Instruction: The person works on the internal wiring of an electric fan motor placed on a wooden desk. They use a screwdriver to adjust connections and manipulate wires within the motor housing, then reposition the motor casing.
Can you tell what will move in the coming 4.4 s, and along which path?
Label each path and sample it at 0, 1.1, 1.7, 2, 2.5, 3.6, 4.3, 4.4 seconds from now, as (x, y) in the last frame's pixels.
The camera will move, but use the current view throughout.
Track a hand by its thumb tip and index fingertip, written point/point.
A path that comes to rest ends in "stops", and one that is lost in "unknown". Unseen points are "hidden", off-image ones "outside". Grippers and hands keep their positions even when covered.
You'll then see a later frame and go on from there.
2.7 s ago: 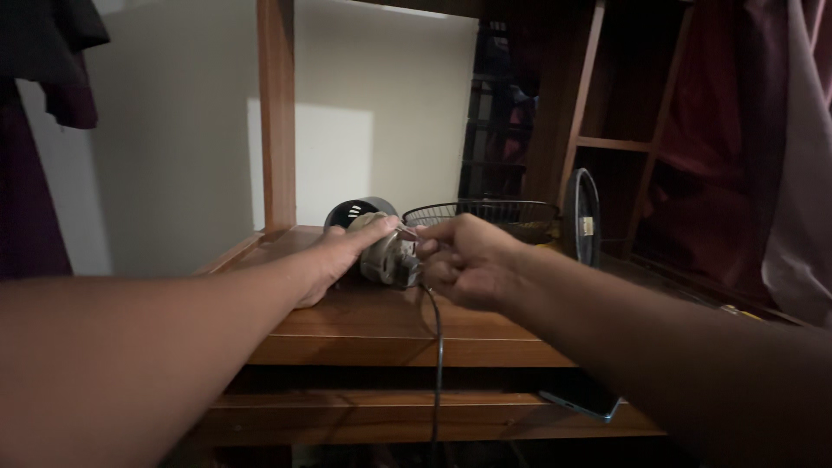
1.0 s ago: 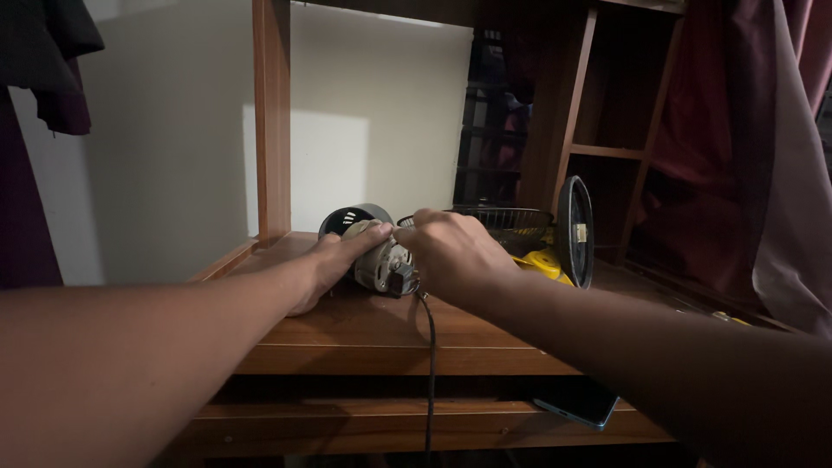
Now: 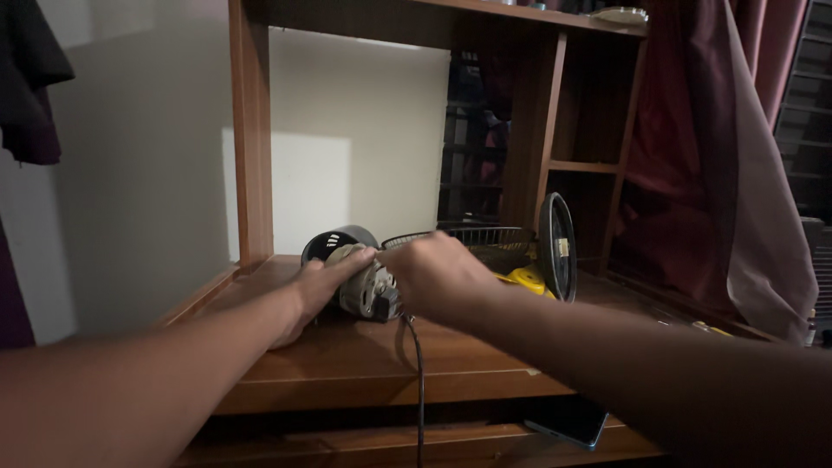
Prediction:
clear-handled screwdriver: (382, 256) (382, 259) (386, 268) (386, 268) (385, 267) (421, 259) (417, 256) (415, 254)
left hand: (373, 253)/(325, 269) (371, 253)/(332, 268) (371, 259)/(339, 266) (372, 259)/(333, 268) (371, 257)/(333, 268) (372, 240)/(349, 263) (367, 247)/(342, 269) (366, 246)/(343, 268)
right hand: (403, 271)/(382, 269) (398, 269)/(376, 261) (399, 274)/(383, 266) (396, 275)/(381, 264) (398, 275)/(380, 262) (408, 264)/(420, 283) (402, 278)/(418, 283) (404, 295)/(408, 275)

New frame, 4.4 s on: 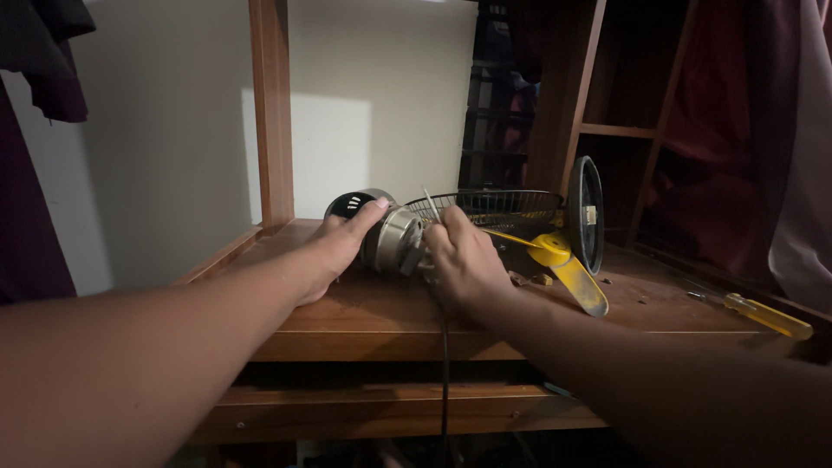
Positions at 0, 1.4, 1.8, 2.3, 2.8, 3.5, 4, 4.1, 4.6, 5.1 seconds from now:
clear-handled screwdriver: (435, 213) (430, 241) (431, 228) (421, 236) (429, 231) (425, 239) (428, 243) (420, 239) (415, 242) (425, 242)
left hand: (385, 204)/(360, 229) (392, 209)/(346, 236) (389, 209)/(345, 235) (388, 210)/(348, 238) (384, 209)/(354, 242) (390, 216)/(362, 234) (388, 217)/(355, 236) (389, 217)/(353, 235) (388, 217)/(363, 233) (383, 219)/(377, 239)
right hand: (424, 255)/(428, 235) (434, 219)/(431, 238) (425, 231)/(438, 227) (427, 217)/(422, 244) (422, 233)/(433, 231) (421, 249)/(429, 241) (435, 236)/(431, 254) (432, 242)/(433, 258) (419, 237)/(419, 246) (415, 251)/(420, 242)

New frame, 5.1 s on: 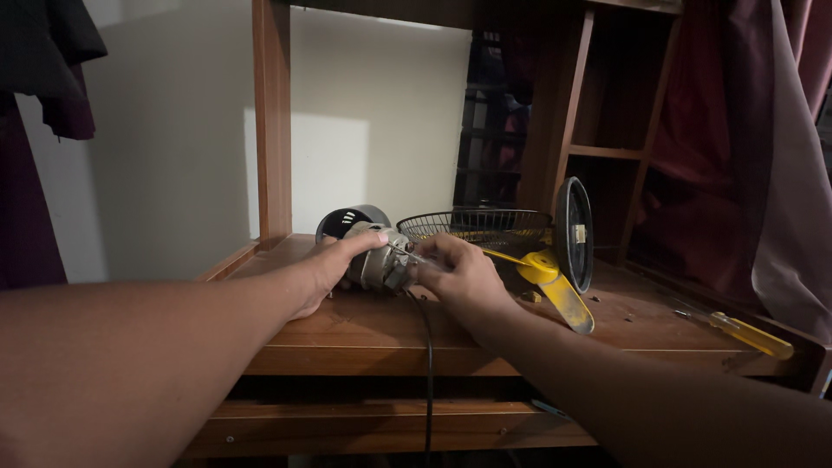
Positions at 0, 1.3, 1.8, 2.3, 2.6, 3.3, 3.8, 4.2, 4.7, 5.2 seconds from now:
left hand: (382, 239)/(376, 257) (383, 238)/(354, 254) (383, 240)/(349, 255) (383, 237)/(360, 254) (384, 239)/(350, 251) (382, 235)/(351, 249) (383, 240)/(365, 255) (388, 240)/(348, 251) (390, 234)/(350, 251) (384, 232)/(341, 250)
right hand: (413, 271)/(418, 261) (423, 253)/(421, 274) (414, 276)/(423, 259) (422, 256)/(420, 268) (415, 271)/(424, 258) (422, 259)/(426, 268) (425, 257)/(425, 279) (420, 277)/(431, 266) (416, 258)/(419, 263) (427, 260)/(425, 268)

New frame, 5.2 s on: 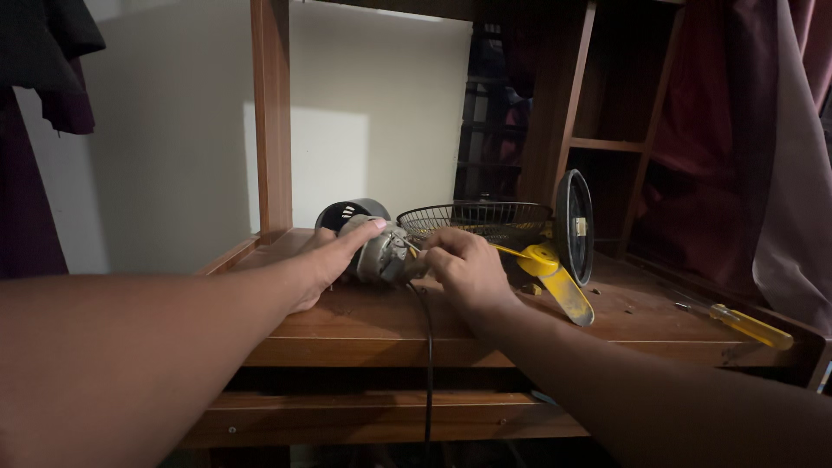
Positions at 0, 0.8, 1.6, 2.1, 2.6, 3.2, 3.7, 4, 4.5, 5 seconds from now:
metal fan motor: (380, 252) (363, 246) (361, 253) (368, 253) (366, 255) stops
clear-handled screwdriver: (415, 248) (447, 243) (425, 248) hidden hidden hidden hidden hidden hidden hidden
left hand: (384, 225)/(341, 244) (359, 222)/(355, 244) (359, 223)/(352, 255) (373, 230)/(336, 251) (395, 245)/(384, 231) (395, 235)/(395, 234) (395, 244)/(396, 233) (386, 242)/(383, 235) (395, 234)/(384, 235) (400, 242)/(390, 237)
right hand: (427, 252)/(426, 261) (461, 249)/(460, 245) (434, 256)/(441, 252) (414, 235)/(412, 245) (409, 238)/(405, 233) (415, 235)/(415, 234) (415, 229)/(415, 240) (410, 238)/(415, 239) (412, 229)/(408, 241) (413, 244)/(405, 235)

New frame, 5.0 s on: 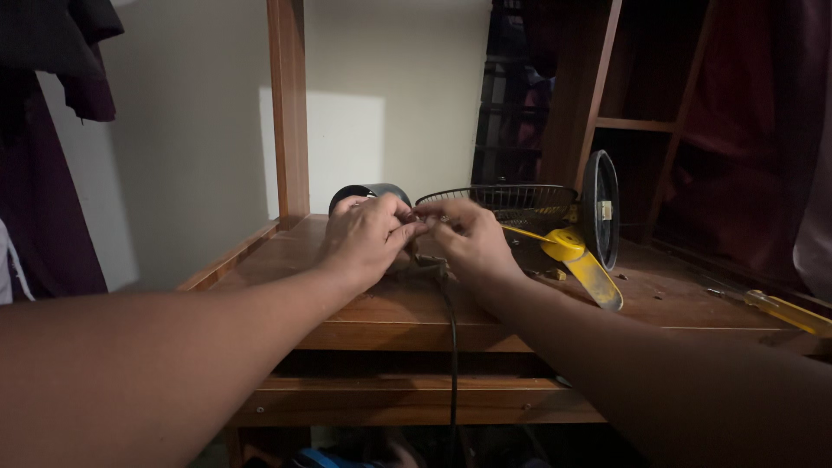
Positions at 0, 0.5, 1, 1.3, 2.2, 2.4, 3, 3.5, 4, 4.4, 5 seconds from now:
left hand: (421, 225)/(410, 221) (424, 237)/(411, 234) (421, 234)/(412, 232) (426, 235)/(415, 232) (420, 228)/(424, 223) (420, 228)/(420, 228) (420, 229)/(415, 240) (343, 201)/(335, 231) (378, 201)/(359, 229) (367, 189)/(325, 203) (398, 211)/(370, 214)
right hand: (434, 227)/(425, 219) (447, 220)/(433, 229) (434, 225)/(424, 222) (438, 217)/(431, 222) (443, 210)/(434, 218) (452, 216)/(438, 226) (438, 216)/(432, 228) (448, 223)/(457, 225) (371, 286)/(409, 243) (401, 244)/(418, 231) (419, 223)/(408, 244)

